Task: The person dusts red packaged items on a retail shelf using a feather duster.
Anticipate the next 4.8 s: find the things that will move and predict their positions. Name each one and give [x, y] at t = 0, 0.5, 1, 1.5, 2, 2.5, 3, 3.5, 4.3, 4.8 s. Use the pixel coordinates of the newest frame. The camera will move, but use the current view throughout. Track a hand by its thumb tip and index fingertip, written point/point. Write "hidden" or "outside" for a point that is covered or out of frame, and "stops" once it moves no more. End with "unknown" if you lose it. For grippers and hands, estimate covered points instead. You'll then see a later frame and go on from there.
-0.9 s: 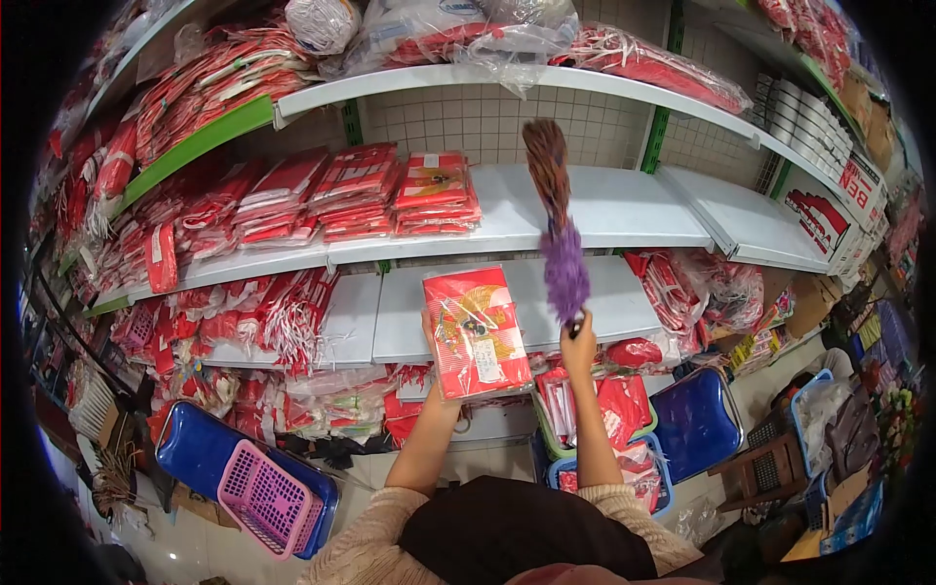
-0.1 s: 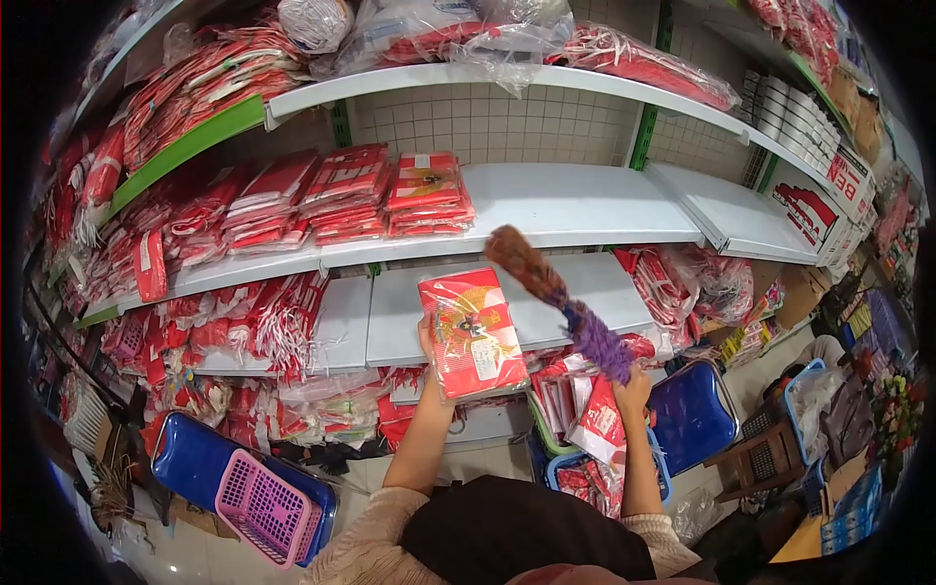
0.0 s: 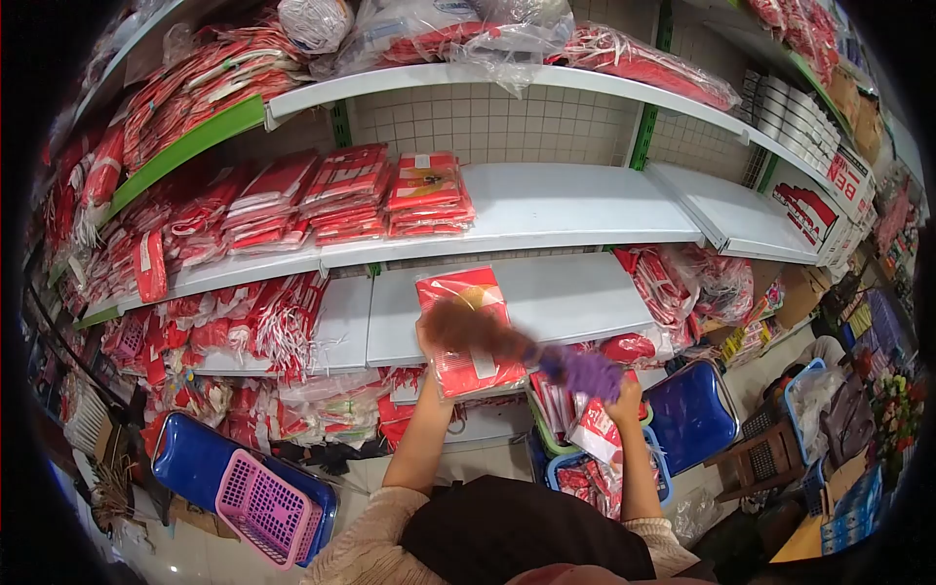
purple and brown feather duster: [544, 360] [517, 368] [554, 316] [544, 286] [543, 209] stops
red packet with gold eagle emblem: [469, 333] [463, 324] [469, 329] [471, 330] [457, 336] [443, 335] [417, 264] [356, 166] [349, 176] [349, 176]
left hand: [426, 304]/[459, 287] [420, 306]/[452, 289] [422, 302]/[455, 285] [426, 309]/[456, 294] [411, 314]/[441, 297] [394, 316]/[430, 299] [397, 319]/[377, 284] [317, 200]/[308, 179] [368, 231]/[363, 215] [533, 348]/[536, 337]
right hand: [600, 391]/[612, 376] [590, 391]/[597, 380] [586, 377]/[598, 373] [575, 365]/[590, 353] [567, 245]/[571, 226] [472, 307]/[477, 293] [447, 236]/[451, 222] [378, 131]/[392, 125] [389, 206]/[392, 193] [544, 358]/[546, 349]

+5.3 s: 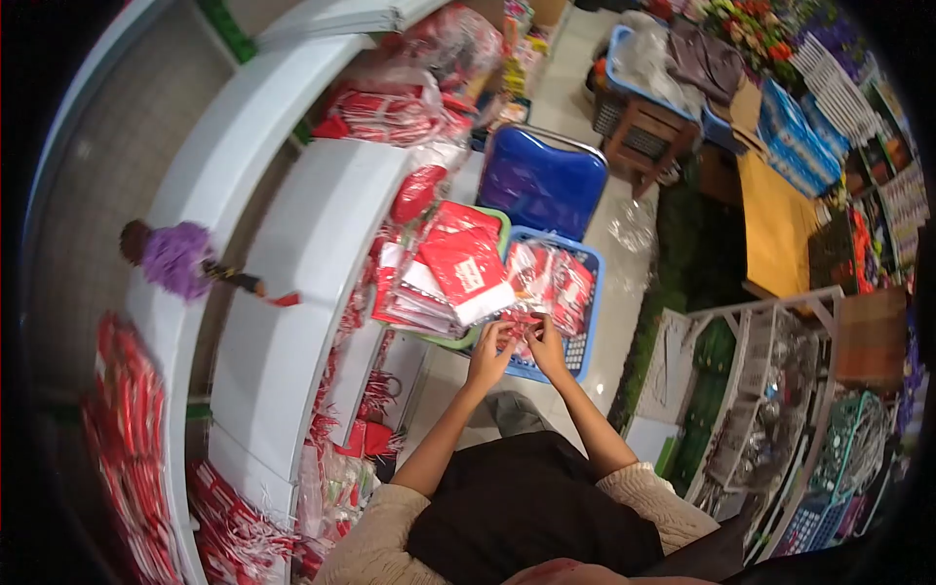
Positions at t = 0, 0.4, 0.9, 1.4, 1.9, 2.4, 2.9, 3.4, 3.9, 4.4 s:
purple and brown feather duster: [175, 259] [175, 259] [175, 259] [175, 259] [175, 259] [175, 259] [175, 259] [175, 259] [259, 273] [335, 356]
red and white packet with orange strip: [529, 275] [529, 275] [534, 272] [523, 269] [483, 241] [280, 346] [213, 466] [211, 448] [219, 450] [223, 409]
left hand: [515, 340]/[512, 326] [529, 338]/[527, 320] [505, 323]/[507, 304] [500, 276]/[503, 275] [461, 274]/[445, 229] [263, 381]/[278, 341] [205, 490]/[200, 418] [207, 471]/[197, 412] [213, 472]/[202, 416] [234, 440]/[228, 398]
right hand: [525, 331]/[533, 315] [547, 323]/[552, 321] [532, 306]/[537, 310] [537, 294]/[542, 294] [546, 279]/[539, 253] [379, 343]/[398, 332] [282, 424]/[303, 410] [196, 289]/[175, 265] [347, 343]/[334, 320] [407, 332]/[398, 303]

